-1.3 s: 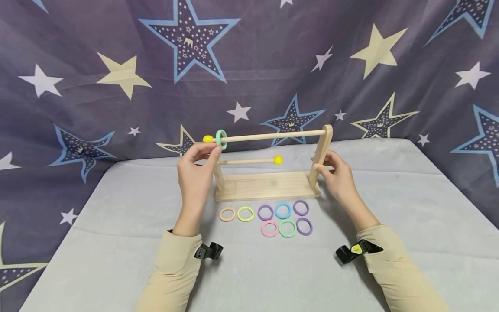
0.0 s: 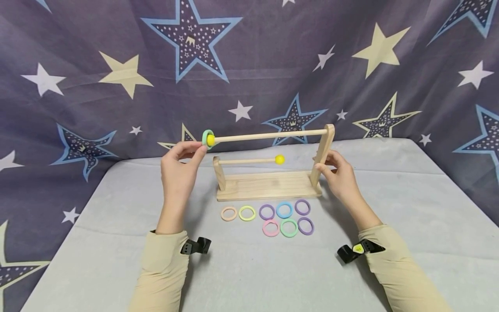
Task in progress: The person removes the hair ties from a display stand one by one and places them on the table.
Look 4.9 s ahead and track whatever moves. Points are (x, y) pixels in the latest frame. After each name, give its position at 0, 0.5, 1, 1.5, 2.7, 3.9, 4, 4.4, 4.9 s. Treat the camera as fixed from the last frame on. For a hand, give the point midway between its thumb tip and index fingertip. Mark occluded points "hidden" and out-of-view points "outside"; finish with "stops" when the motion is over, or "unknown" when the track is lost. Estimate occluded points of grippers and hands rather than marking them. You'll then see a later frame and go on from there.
mint green hair tie: (207, 140) (202, 142) (202, 150) (213, 161) (247, 199) (256, 222) (257, 222) (254, 224) (252, 226)
left hand: (199, 145) (194, 147) (197, 157) (204, 168) (236, 204) (245, 222) (244, 223) (241, 222) (241, 227)

